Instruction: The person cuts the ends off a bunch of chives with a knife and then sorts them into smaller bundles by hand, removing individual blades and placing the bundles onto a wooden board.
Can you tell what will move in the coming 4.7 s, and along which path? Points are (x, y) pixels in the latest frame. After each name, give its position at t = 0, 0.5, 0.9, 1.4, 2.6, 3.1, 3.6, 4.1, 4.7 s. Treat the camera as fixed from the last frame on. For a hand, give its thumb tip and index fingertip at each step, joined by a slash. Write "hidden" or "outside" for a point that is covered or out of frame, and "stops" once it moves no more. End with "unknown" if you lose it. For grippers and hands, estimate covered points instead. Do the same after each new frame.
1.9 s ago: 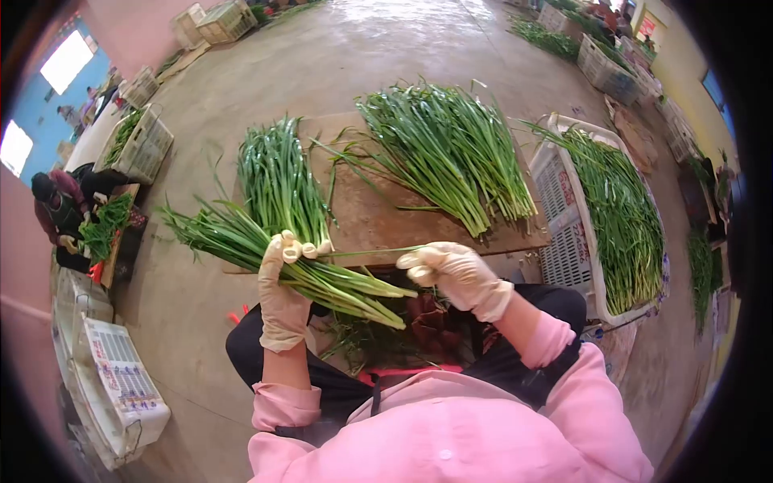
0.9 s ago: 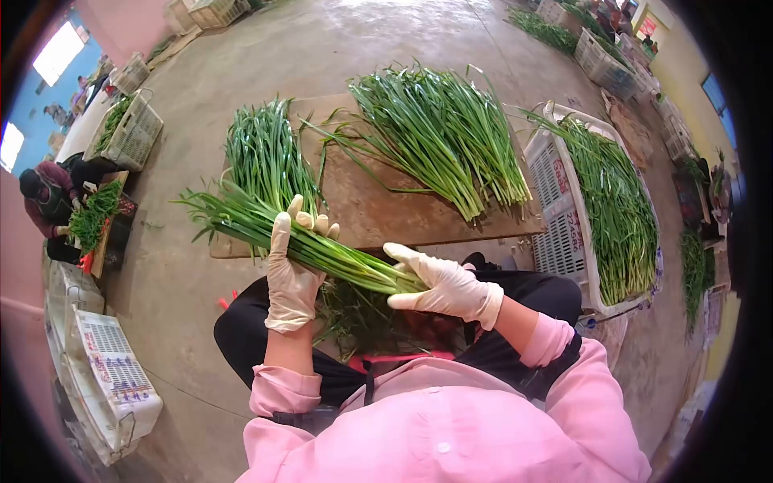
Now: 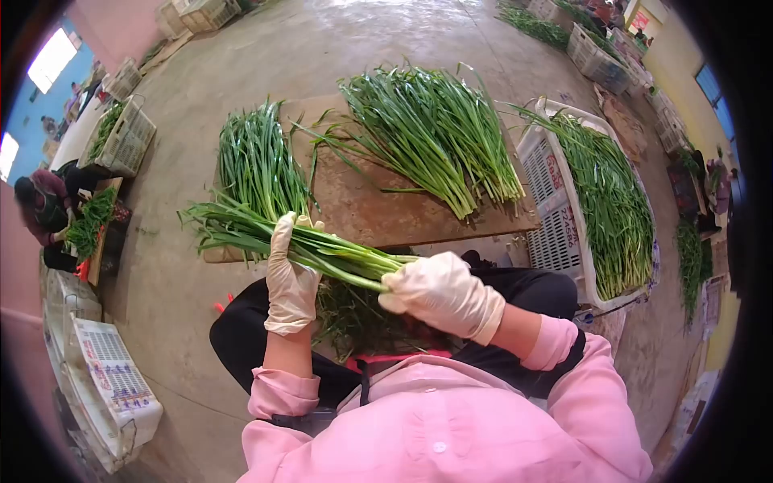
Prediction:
small bunch of green chives: (297, 245) (305, 241) (308, 235) (310, 242) (272, 243) (260, 233) (290, 235) (338, 240) (283, 243)
left hand: (283, 225)/(294, 218) (295, 239)/(294, 207) (313, 227)/(310, 203) (317, 229)/(315, 207) (231, 214)/(239, 200) (206, 204)/(209, 194) (237, 195)/(241, 195) (288, 185)/(283, 224) (226, 205)/(233, 190)
right hand: (391, 307)/(398, 293) (398, 266)/(395, 251) (380, 264)/(384, 234) (375, 220)/(384, 240) (402, 244)/(385, 232) (434, 244)/(429, 241) (397, 252)/(399, 242) (423, 262)/(435, 264) (447, 238)/(450, 243)

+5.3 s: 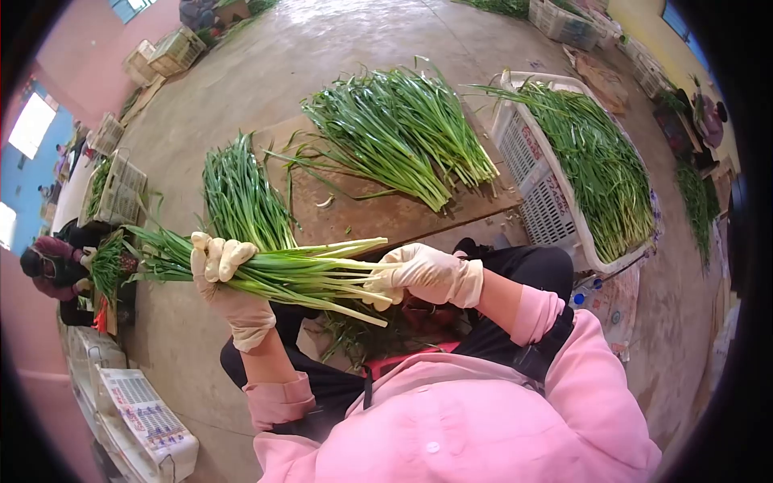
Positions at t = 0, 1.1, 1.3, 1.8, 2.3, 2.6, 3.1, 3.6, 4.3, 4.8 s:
small bunch of green chives: (251, 268) (249, 272) (248, 276) (252, 277) (252, 278) (232, 287) (270, 219) (337, 194) (340, 197) (314, 210)
left hand: (199, 250)/(197, 244) (204, 262)/(204, 249) (211, 263)/(213, 253) (215, 266)/(219, 258) (209, 268)/(212, 261) (192, 276)/(192, 267) (246, 174)/(269, 159) (352, 240)/(345, 238) (360, 235)/(358, 241) (350, 245)/(357, 243)
right hand: (374, 280)/(368, 283) (345, 299)/(331, 285) (345, 296)/(340, 289) (346, 288)/(345, 288) (367, 283)/(370, 282) (417, 250)/(411, 246) (365, 293)/(351, 292) (373, 254)/(366, 256) (378, 254)/(378, 252) (374, 285)/(368, 246)

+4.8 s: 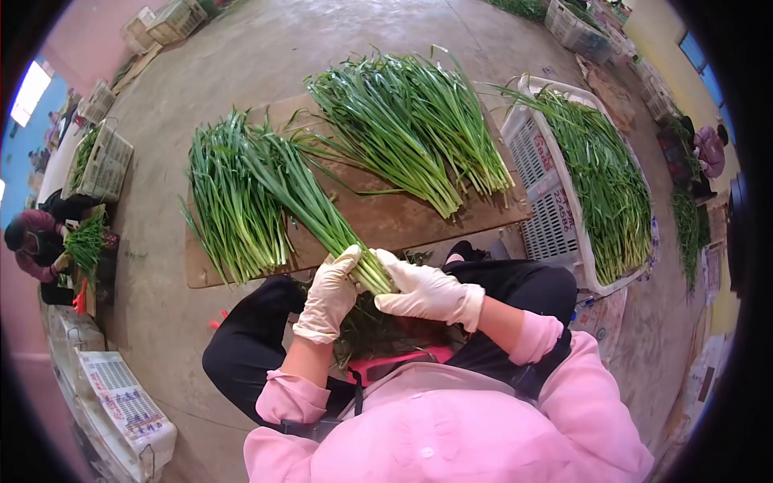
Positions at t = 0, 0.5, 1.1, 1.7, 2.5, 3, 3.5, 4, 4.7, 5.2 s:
small bunch of green chives: (314, 208) (303, 222) (303, 222) (304, 224) (245, 199) (225, 178) (218, 235) (178, 226) (244, 191) (244, 191)
left hand: (351, 249)/(358, 246) (337, 262)/(349, 257) (333, 278)/(347, 269) (332, 274)/(352, 266) (290, 204)/(286, 184) (293, 194)/(295, 177) (256, 241)/(247, 218) (186, 220)/(182, 222) (238, 185)/(217, 173) (225, 201)/(197, 192)
right hand: (377, 298)/(372, 253) (385, 270)/(390, 285) (350, 283)/(356, 277) (393, 265)/(392, 257) (393, 320)/(402, 324) (373, 265)/(376, 216) (317, 299)/(302, 262) (346, 270)/(345, 252) (326, 273)/(312, 249) (423, 210)/(453, 171)

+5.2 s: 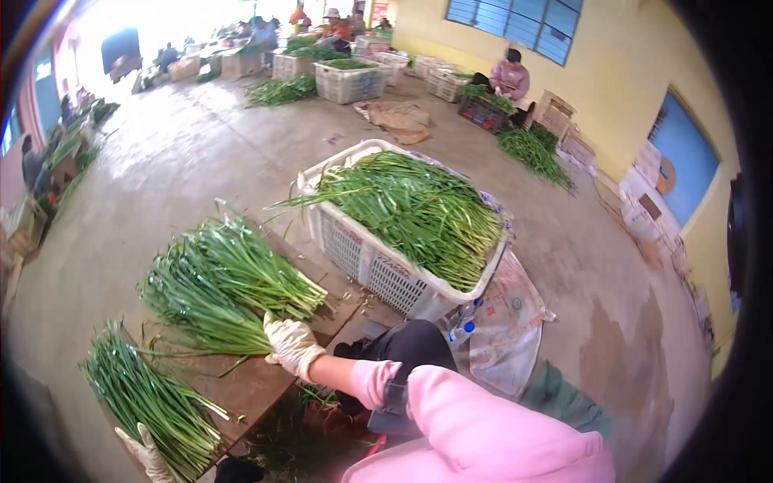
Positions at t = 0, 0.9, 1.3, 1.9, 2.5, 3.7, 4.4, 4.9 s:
large bunch of green chives: (203, 308) (214, 319) (226, 370) (236, 385) (237, 391) (239, 399) stops
left hand: (139, 424)/(116, 424) (225, 413)/(219, 406) (288, 412)/(294, 396) (296, 439)/(300, 422) (292, 441)/(301, 429) (270, 448)/(300, 429) (287, 443)/(302, 432) (270, 450)/(293, 432)
right hand: (271, 360)/(273, 315) (270, 354)/(277, 346) (299, 438)/(289, 421) (267, 376)/(281, 385) (261, 393)/(255, 346) (249, 407)/(254, 405) (310, 310)/(307, 306) (273, 435)/(258, 430)

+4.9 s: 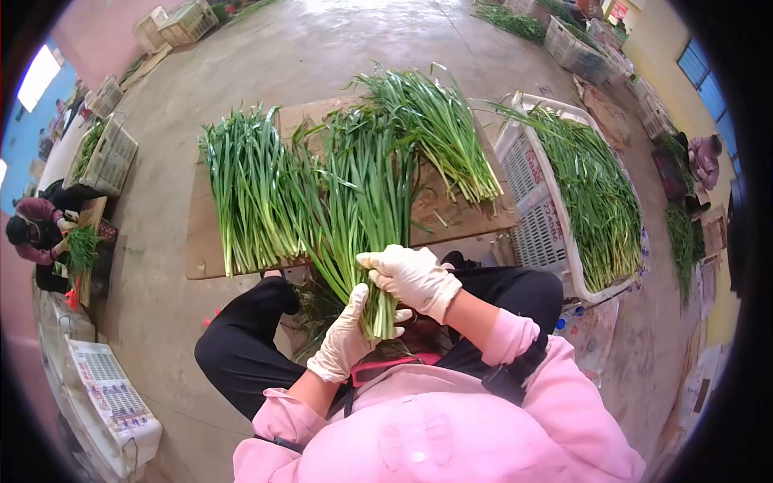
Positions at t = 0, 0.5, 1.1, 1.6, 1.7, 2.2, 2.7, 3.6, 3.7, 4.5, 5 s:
large bunch of green chives: (361, 222) (362, 225) (362, 220) (390, 208) (391, 207) (383, 168) (343, 110) (317, 86) (318, 96) (258, 179) (248, 266)
left hand: (359, 287)/(391, 286) (358, 291)/(394, 287) (390, 295)/(397, 297) (414, 324)/(412, 313) (416, 323)/(414, 315) (402, 239)/(368, 169) (356, 188)/(358, 173) (376, 177)/(361, 163) (384, 177)/(369, 161) (301, 177)/(307, 164) (192, 263)/(194, 245)
right hand: (375, 275)/(362, 262) (364, 281)/(374, 283) (437, 257)/(433, 237) (397, 199)/(374, 220) (397, 202)/(374, 225) (371, 191)/(368, 159) (386, 170)/(378, 137) (356, 170)/(386, 93) (357, 180)/(381, 110) (309, 205)/(298, 159) (419, 255)/(412, 228)

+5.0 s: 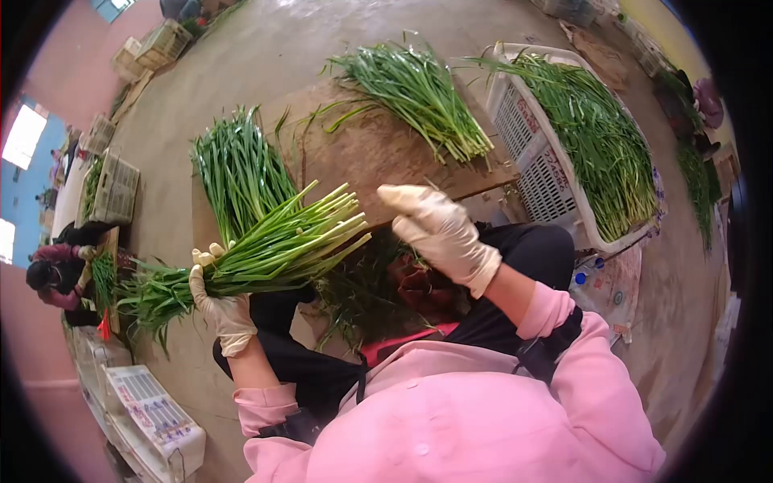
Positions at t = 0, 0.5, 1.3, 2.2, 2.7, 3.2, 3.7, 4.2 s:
large bunch of green chives: (248, 263) (272, 275) (273, 254) (251, 253) (305, 127) (316, 143) (365, 150) (365, 150)
left hand: (193, 270)/(193, 252) (210, 274)/(210, 244) (265, 242)/(278, 217) (218, 232)/(239, 206) (315, 102)/(328, 110) (325, 112)/(320, 121) (309, 104)/(300, 83) (415, 289)/(405, 290)
right hand: (400, 225)/(387, 198) (357, 235)/(348, 224) (311, 254)/(298, 241) (362, 273)/(348, 263) (450, 206)/(450, 195) (445, 205)/(442, 194) (500, 165)/(499, 143) (504, 164)/(500, 149)

